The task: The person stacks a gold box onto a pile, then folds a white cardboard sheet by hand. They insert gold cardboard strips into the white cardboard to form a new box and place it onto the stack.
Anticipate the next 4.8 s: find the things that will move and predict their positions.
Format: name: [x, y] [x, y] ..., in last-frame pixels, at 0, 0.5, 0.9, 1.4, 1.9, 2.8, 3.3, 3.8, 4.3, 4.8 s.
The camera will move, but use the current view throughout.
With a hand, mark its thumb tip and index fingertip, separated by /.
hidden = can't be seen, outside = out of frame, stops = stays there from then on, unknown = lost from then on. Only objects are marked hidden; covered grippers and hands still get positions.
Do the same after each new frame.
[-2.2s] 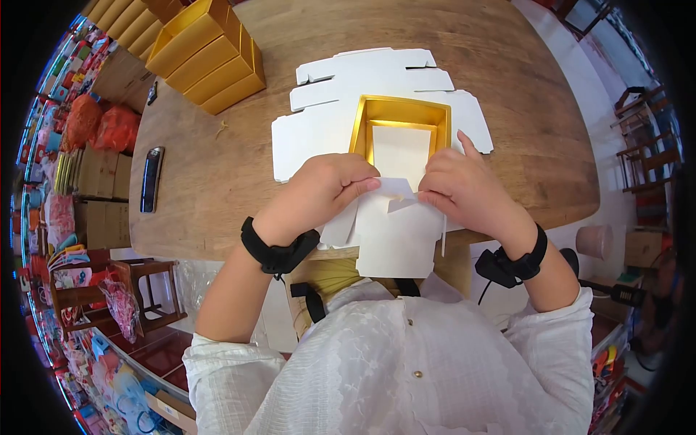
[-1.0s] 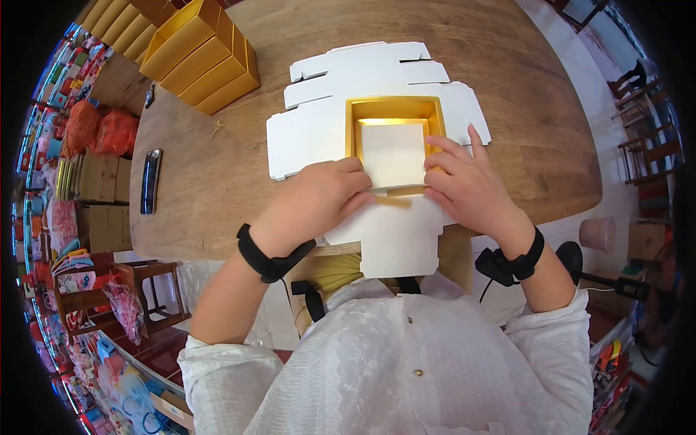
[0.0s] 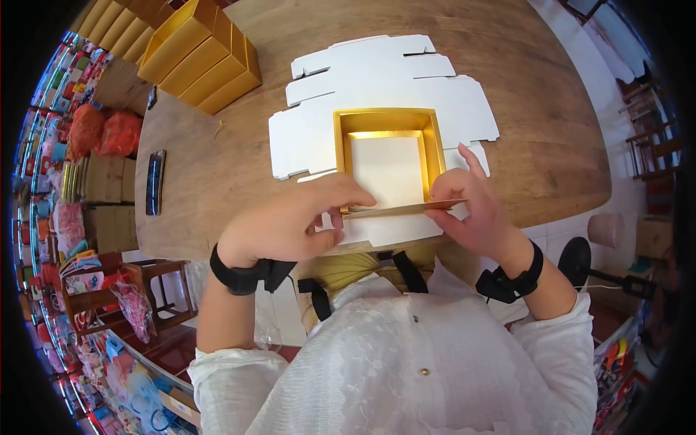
gold cardboard box: [388, 164] [387, 160] [388, 158] [388, 156] [120, 22] [159, 23] stops
white and gold cardboard box blank: [364, 98] [364, 98] [364, 98] [364, 98] [364, 98] [372, 133] [385, 125] [383, 117] stops
left hand: [351, 227]/[380, 204] [374, 220]/[375, 185] [373, 218]/[365, 205] [382, 226]/[361, 214] [124, 82]/[105, 65] [323, 203]/[319, 166] [379, 246]/[373, 208] [361, 155]/[353, 157] [383, 198]/[383, 168] [366, 195]/[377, 173]
right hand: [433, 210]/[434, 196] [425, 188]/[430, 146] [416, 220]/[430, 203] [418, 221]/[425, 206] [170, 20]/outside [352, 102]/[339, 95] [441, 230]/[430, 195] [426, 167]/[437, 155] [424, 173]/[435, 156] [434, 185]/[433, 181]

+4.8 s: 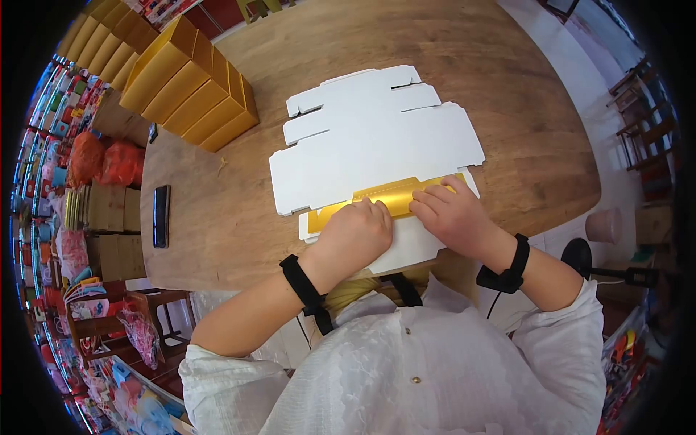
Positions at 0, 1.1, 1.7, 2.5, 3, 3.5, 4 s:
white and gold cardboard box blank: [375, 148] [402, 111] [374, 149] [370, 138] stops
left hand: [364, 227]/[372, 206] [350, 180]/[362, 168] [408, 269]/[415, 182] [361, 172]/[352, 178] [361, 214]/[365, 194] [354, 208]/[363, 188] [354, 209]/[364, 187]
right hand: [425, 214]/[424, 210] [436, 226]/[416, 220] [439, 213]/[413, 213] [407, 175]/[421, 171] [408, 197]/[413, 185] [416, 197]/[417, 193] [415, 197]/[419, 197]

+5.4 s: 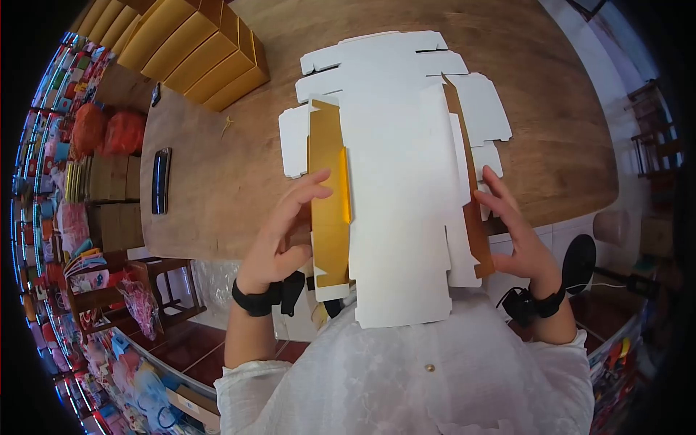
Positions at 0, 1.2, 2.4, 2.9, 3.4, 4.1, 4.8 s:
white and gold cardboard box blank: [397, 190] [386, 174] [398, 170] [399, 170] [394, 173] [394, 161] [393, 167]
left hand: [300, 246]/[328, 193] [368, 223]/[369, 218] [367, 220]/[370, 209] [371, 216]/[373, 208] [376, 224]/[382, 211] [369, 205]/[345, 155] [387, 230]/[369, 217]
right hand: [478, 262]/[469, 195] [434, 214]/[441, 211] [432, 208]/[434, 207] [436, 212]/[446, 204] [448, 236]/[443, 236] [439, 204]/[433, 162] [420, 224]/[434, 220]

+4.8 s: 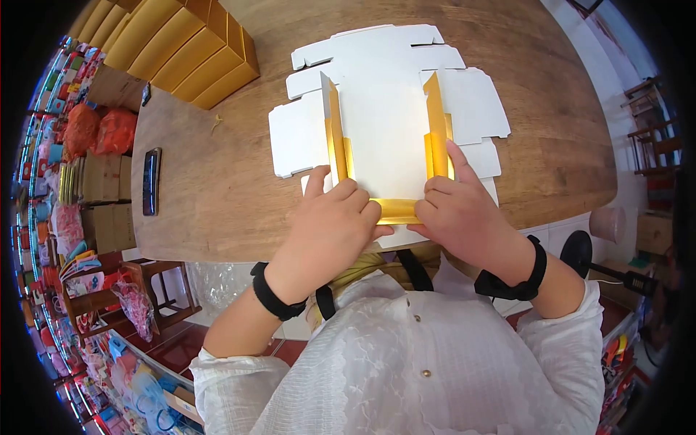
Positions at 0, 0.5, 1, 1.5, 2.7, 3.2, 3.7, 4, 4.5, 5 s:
left hand: [382, 231]/[364, 217] [367, 218]/[358, 202] [346, 214]/[366, 186] [369, 202]/[367, 196] [364, 225]/[364, 212] [372, 217]/[360, 214] [356, 228]/[372, 208] [371, 212]/[356, 169] [372, 212]/[366, 185] [384, 213]/[363, 200]
right hand: [417, 225]/[431, 221] [453, 177]/[449, 162] [490, 179]/[457, 156] [440, 207]/[446, 203] [437, 216]/[435, 203] [440, 231]/[428, 220] [433, 210]/[441, 206] [427, 192]/[434, 132] [420, 210]/[431, 186] [413, 209]/[430, 197]

